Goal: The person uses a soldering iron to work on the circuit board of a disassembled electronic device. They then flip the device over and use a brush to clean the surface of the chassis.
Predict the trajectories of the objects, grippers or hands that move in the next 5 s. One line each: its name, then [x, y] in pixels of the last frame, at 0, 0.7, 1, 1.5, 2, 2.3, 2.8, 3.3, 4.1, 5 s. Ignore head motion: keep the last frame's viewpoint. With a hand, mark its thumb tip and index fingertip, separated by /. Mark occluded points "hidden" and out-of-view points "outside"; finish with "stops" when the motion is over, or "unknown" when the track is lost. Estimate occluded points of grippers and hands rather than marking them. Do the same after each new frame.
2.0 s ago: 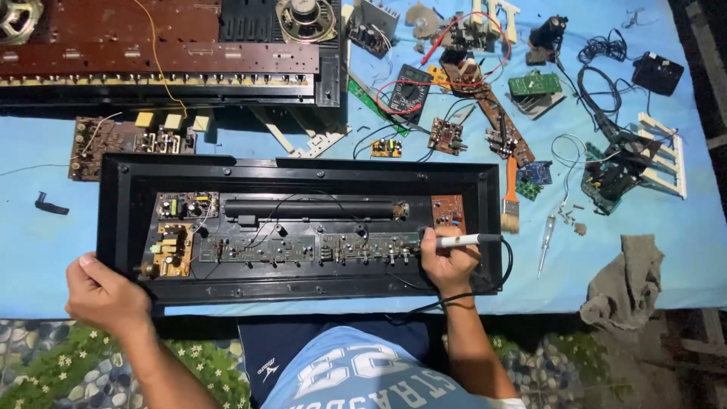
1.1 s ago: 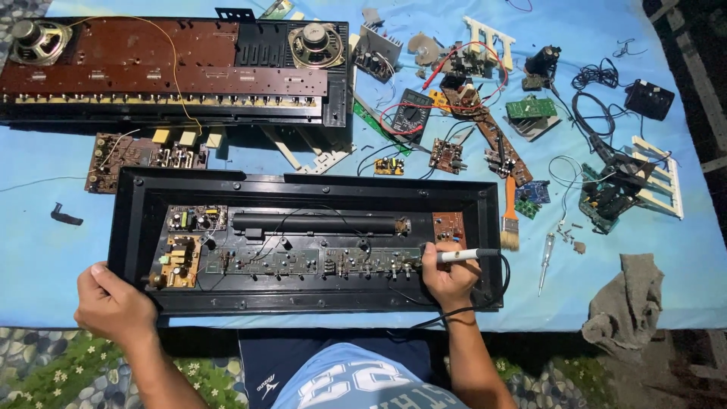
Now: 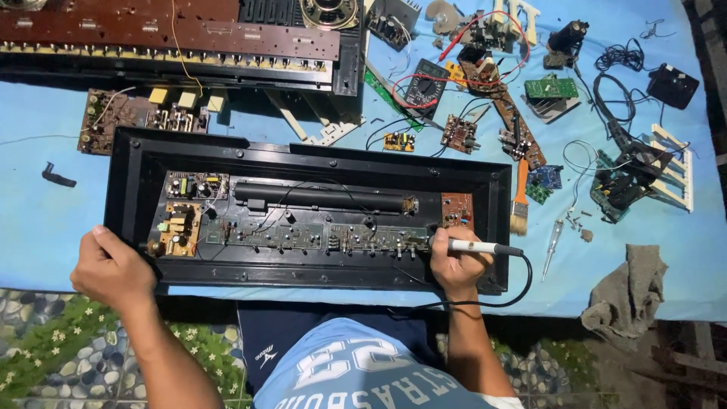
white and grey soldering iron: [468, 245] [431, 243] [424, 238] [424, 235] [424, 233] [425, 232] [428, 230] [429, 231] [428, 231] [426, 236]
right hand: [440, 230]/[439, 238] [402, 231]/[404, 236] [394, 231]/[397, 231] [395, 229]/[398, 231] stops

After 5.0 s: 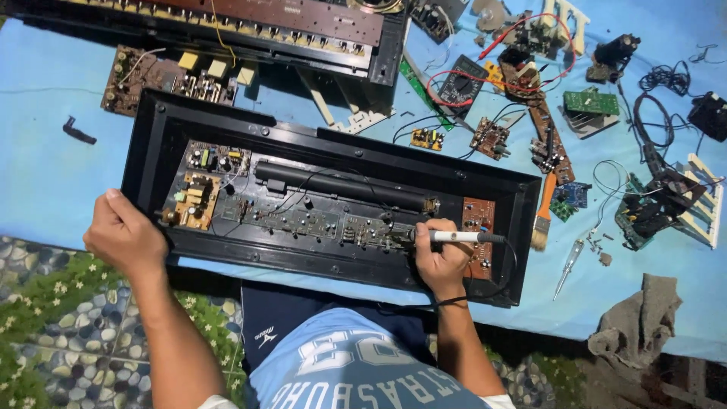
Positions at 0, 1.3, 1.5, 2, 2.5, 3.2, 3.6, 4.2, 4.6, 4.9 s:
white and grey soldering iron: [448, 236] [327, 259] [328, 257] [320, 250] [320, 249] [325, 254] [322, 254] [319, 249] stops
left hand: [107, 193]/[130, 218] [105, 196]/[131, 216] [105, 195]/[127, 214] [100, 192]/[124, 208] [104, 192]/[126, 208] [104, 188]/[123, 195] [97, 189]/[120, 201] [90, 187]/[115, 200] [82, 184]/[108, 195] [82, 182]/[110, 199]
right hand: [422, 225]/[422, 227] [297, 260]/[307, 246] [296, 255]/[306, 242] [292, 246]/[300, 232] [292, 247]/[301, 236] [296, 248]/[301, 238] [294, 251]/[300, 240] [290, 248]/[296, 235] [288, 248]/[294, 233] [289, 245]/[294, 229]

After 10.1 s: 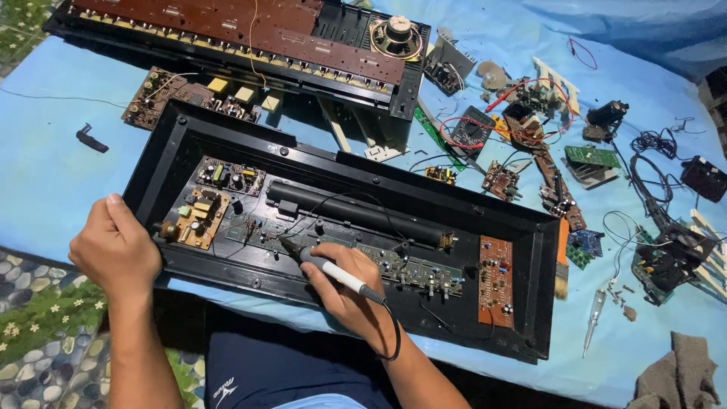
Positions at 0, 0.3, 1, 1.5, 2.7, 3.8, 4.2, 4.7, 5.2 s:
white and grey soldering iron: [335, 272] [335, 272] [335, 274] [336, 274] [343, 268] [316, 238] [313, 236] [309, 231] [300, 232]
right hand: [305, 268]/[313, 255] [305, 269]/[313, 256] [307, 271]/[313, 257] [307, 270]/[313, 256] [310, 262]/[316, 251] [281, 240]/[289, 229] [279, 238]/[287, 229] [272, 235]/[282, 228] [266, 237]/[276, 227]

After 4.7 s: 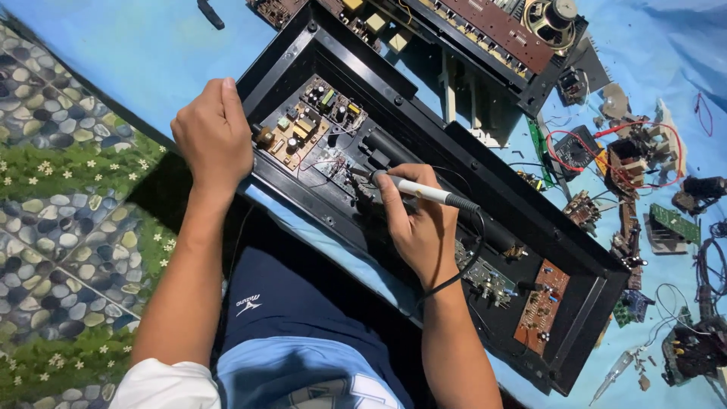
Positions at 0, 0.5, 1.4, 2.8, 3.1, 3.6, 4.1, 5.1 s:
white and grey soldering iron: [415, 189] [407, 186] [408, 179] [425, 176] stops
left hand: [222, 79]/[236, 108] [221, 80]/[234, 114] [220, 80]/[225, 115] [238, 64]/[236, 87] [236, 63]/[237, 90] [233, 61]/[234, 90] [231, 63]/[234, 92] [229, 61]/[233, 98]
right hand: [378, 177]/[388, 174] [373, 176]/[383, 171] [373, 172]/[384, 170] [403, 169]/[411, 168] [401, 170]/[409, 169] stops

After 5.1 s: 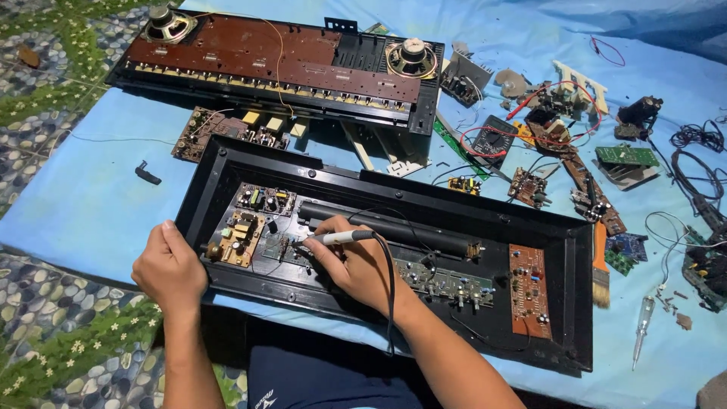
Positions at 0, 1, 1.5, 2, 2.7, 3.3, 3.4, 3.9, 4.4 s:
white and grey soldering iron: [334, 237] [334, 239] [333, 240] [333, 240] [333, 245] [333, 254] [332, 257] [309, 283] [298, 282]
left hand: [162, 221]/[178, 245] [163, 220]/[177, 240] [164, 221]/[176, 242] [161, 220]/[176, 241] [162, 229]/[173, 246] [158, 235]/[178, 249] [155, 236]/[179, 250] stops
right hand: [306, 242]/[317, 235] [307, 243]/[317, 234] [307, 243]/[317, 235] [306, 243]/[317, 236] [307, 250]/[316, 240] [296, 258]/[304, 247] [293, 261]/[300, 250] [274, 286]/[275, 274] [270, 287]/[267, 270]

